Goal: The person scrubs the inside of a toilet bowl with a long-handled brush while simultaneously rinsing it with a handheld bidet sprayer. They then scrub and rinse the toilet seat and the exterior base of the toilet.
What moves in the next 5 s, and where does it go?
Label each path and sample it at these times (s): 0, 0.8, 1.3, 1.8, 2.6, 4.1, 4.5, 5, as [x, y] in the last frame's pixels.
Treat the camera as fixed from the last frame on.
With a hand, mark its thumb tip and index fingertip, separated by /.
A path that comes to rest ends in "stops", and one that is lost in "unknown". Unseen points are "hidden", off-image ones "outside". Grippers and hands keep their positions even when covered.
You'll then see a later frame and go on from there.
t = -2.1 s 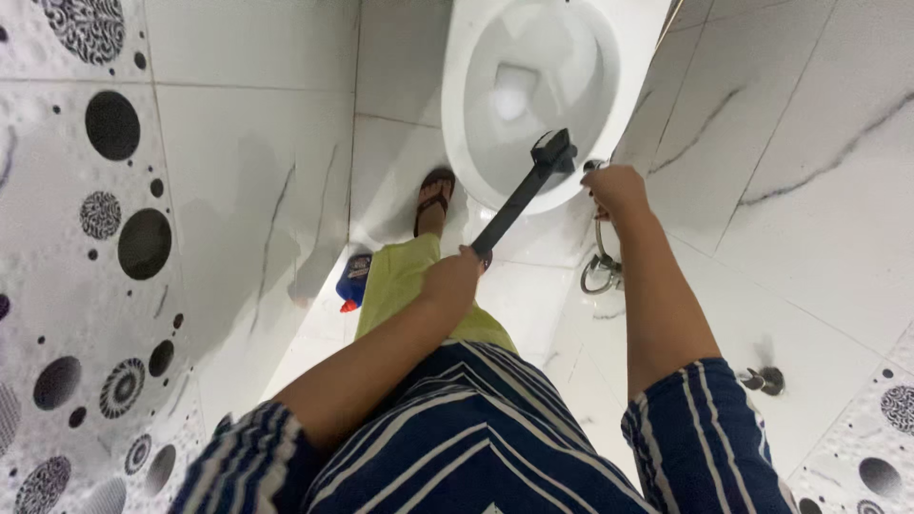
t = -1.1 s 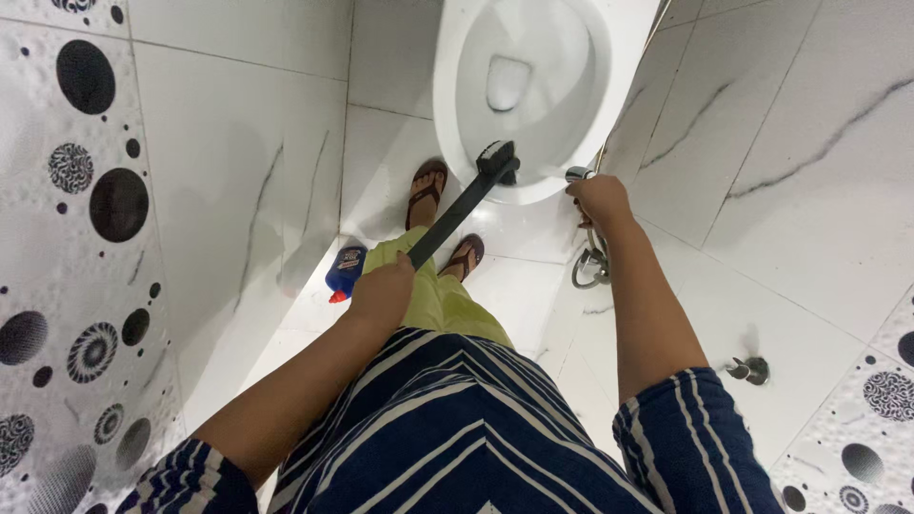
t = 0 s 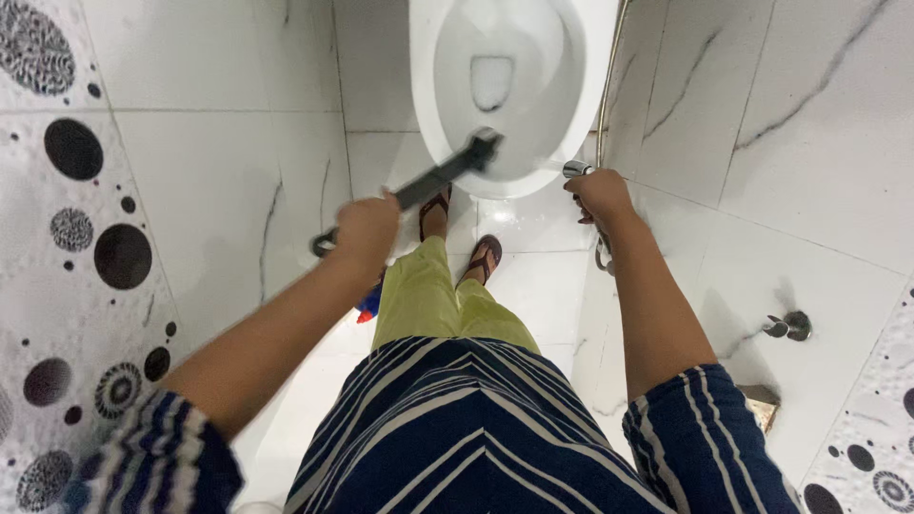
black long-handled toilet brush: [414, 193] [399, 119] [447, 136] [474, 143] [427, 83] [491, 197] [500, 189] [510, 124]
chrome handheld bidet sprayer: [577, 174] [568, 169] [560, 176] [553, 172] [554, 176] [557, 203] [559, 205] [566, 209]
left hand: [382, 223]/[389, 188] [348, 148]/[357, 135] [410, 154]/[409, 143] [426, 171]/[430, 159] [397, 124]/[403, 105] [477, 239]/[466, 238] [491, 224]/[487, 236] [504, 181]/[502, 189]
right hand: [563, 184]/[571, 193] [559, 182]/[566, 190] [549, 187]/[558, 194] [543, 187]/[552, 192] [550, 191]/[556, 199] [550, 217]/[562, 216] [555, 214]/[567, 213] [562, 222]/[575, 222]

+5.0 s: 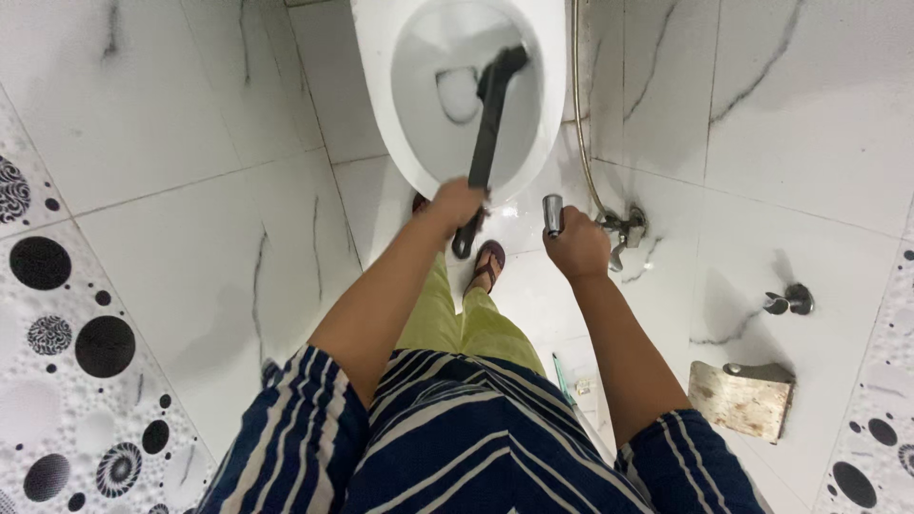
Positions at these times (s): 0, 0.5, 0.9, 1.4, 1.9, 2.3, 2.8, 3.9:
black long-handled toilet brush: [486, 143] [500, 120] [506, 156] [517, 177] [514, 146] [431, 109] [420, 128] [389, 126]
chrome handheld bidet sprayer: [553, 217] [556, 214] [556, 232] [559, 229] [559, 226] [571, 223] [570, 216] [551, 212]
left hand: [488, 198]/[489, 206] [508, 166]/[507, 175] [511, 193]/[514, 200] [521, 207]/[523, 215] [519, 177]/[524, 184] [429, 126]/[442, 120] [423, 147]/[438, 146] [355, 149]/[345, 125]

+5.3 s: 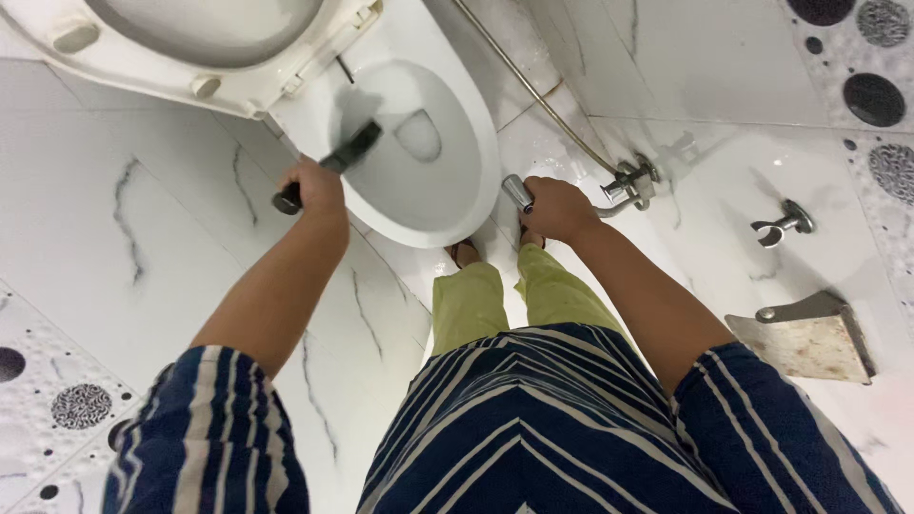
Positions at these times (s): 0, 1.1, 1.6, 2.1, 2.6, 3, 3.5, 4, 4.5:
black long-handled toilet brush: [334, 163] [344, 247] [351, 279] [383, 287] [415, 276] [331, 260] [400, 296] [391, 287] [353, 280]
chrome handheld bidet sprayer: [518, 194] [503, 222] [504, 222] [492, 239] [503, 241] [526, 226] [530, 273] [567, 259] [547, 289]
left hand: [317, 212]/[310, 185] [314, 301]/[305, 248] [327, 347]/[306, 287] [364, 339]/[339, 299] [389, 332]/[365, 301] [335, 319]/[321, 315] [383, 343]/[381, 339] [380, 340]/[378, 338] [373, 340]/[371, 340]
right hand: [524, 218]/[533, 203] [518, 241]/[519, 228] [516, 236]/[518, 229] [508, 249]/[510, 240] [516, 256]/[519, 243] [521, 240]/[530, 232] [522, 279]/[537, 276] [560, 267]/[569, 263] [547, 295]/[555, 290]

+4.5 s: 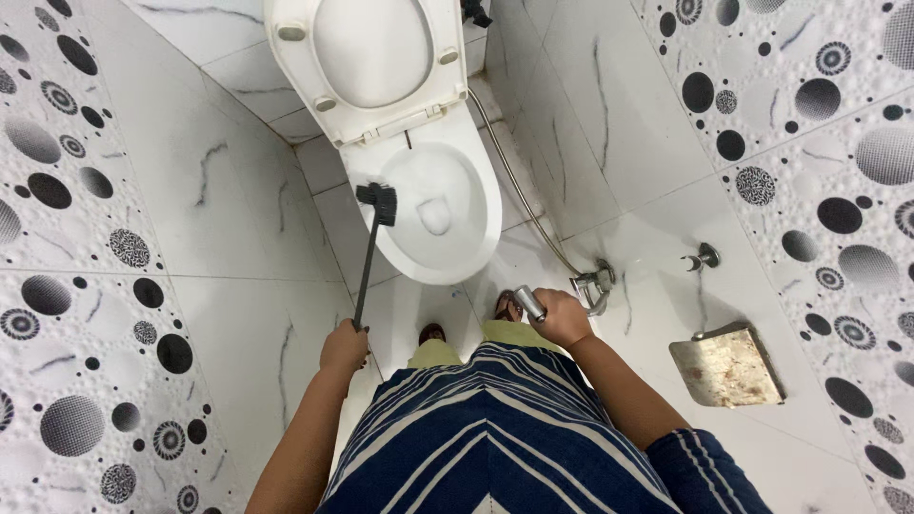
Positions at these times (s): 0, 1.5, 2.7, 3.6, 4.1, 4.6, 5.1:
black long-handled toilet brush: [367, 268] [403, 292] [386, 278] [400, 270] [413, 259] [419, 267] [474, 196]
chrome handheld bidet sprayer: [530, 304] [567, 326] [583, 303] [571, 318] [579, 302] [574, 290] [524, 262]
left hand: [364, 327]/[359, 333] [393, 350]/[384, 351] [383, 350]/[371, 350] [400, 343]/[389, 340] [419, 330]/[409, 338] [438, 315]/[437, 319] [494, 243]/[501, 230]
right hand: [530, 309]/[536, 306] [568, 338]/[575, 330] [575, 311]/[584, 310] [564, 322]/[571, 318] [566, 307]/[575, 305] [555, 300]/[561, 300] [514, 274]/[517, 264]

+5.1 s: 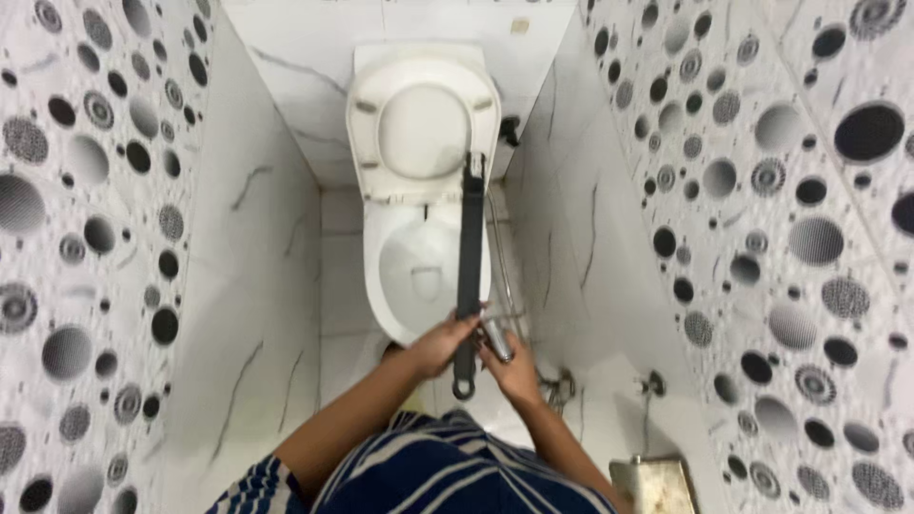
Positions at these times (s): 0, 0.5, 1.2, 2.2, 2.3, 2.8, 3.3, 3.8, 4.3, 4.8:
black long-handled toilet brush: [470, 271] [503, 218] [536, 244] [546, 249] [549, 251] [462, 303] [419, 330] [412, 369] [416, 394] [428, 440]
chrome handheld bidet sprayer: [497, 341] [532, 292] [554, 306] [574, 326] [581, 331] [525, 374] [542, 376] [535, 385] [531, 396] [521, 386]
white toilet seat ring: [424, 128] [424, 128] [426, 129] [428, 184] [429, 210] [413, 266] stops
left hand: [476, 315]/[484, 307] [511, 255]/[521, 253] [381, 100]/[379, 64] [382, 218]/[388, 177] [385, 257]/[390, 221] [500, 357]/[497, 354] [419, 386]/[424, 398] [398, 431]/[389, 444] [389, 445]/[375, 465] [402, 473]/[392, 489]
right hand: [485, 350]/[490, 342] [507, 302]/[511, 293] [535, 308]/[532, 302] [553, 330]/[551, 318] [559, 339]/[556, 325] [508, 392]/[505, 375] [523, 388]/[527, 381] [517, 397]/[525, 394] [510, 404]/[522, 405] [500, 394]/[512, 394]

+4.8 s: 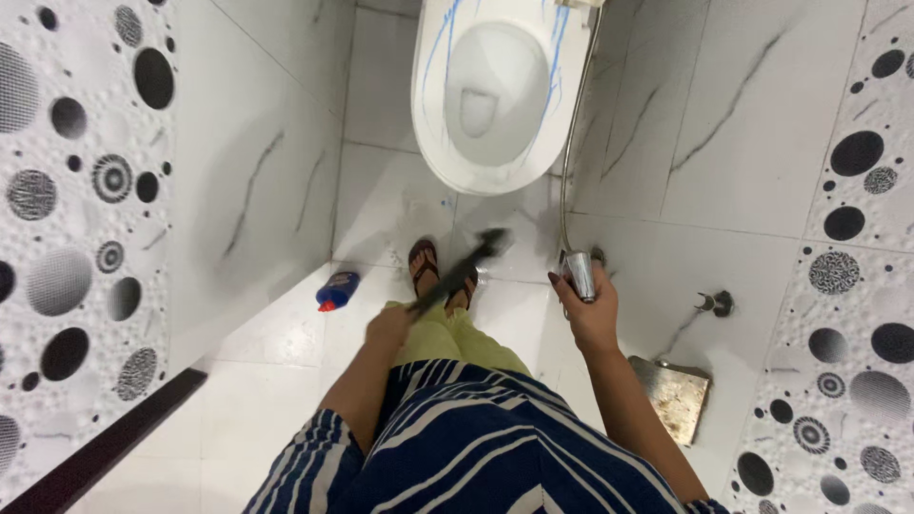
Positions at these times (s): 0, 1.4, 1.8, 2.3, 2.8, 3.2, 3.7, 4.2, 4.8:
black long-handled toilet brush: [446, 286] [436, 226] [441, 239] [433, 244] [420, 239] [397, 223] [416, 225] [485, 115] [567, 130]
chrome handheld bidet sprayer: [581, 277] [584, 283] [564, 276] [565, 272] [556, 271] [566, 270] [573, 268] [528, 242] [532, 270]
left hand: [415, 310]/[402, 319] [405, 271]/[390, 285] [400, 286]/[385, 297] [390, 291]/[373, 302] [377, 283]/[360, 292] [366, 281]/[350, 289] [385, 274]/[371, 284] [499, 199]/[517, 194] [536, 211]/[535, 194]
right hand: [555, 279]/[567, 282] [558, 286]/[569, 287] [538, 280]/[553, 284] [538, 276]/[551, 278] [534, 277]/[547, 278] [542, 278]/[556, 281] [547, 274]/[562, 277] [512, 247]/[516, 228] [511, 263]/[501, 241]

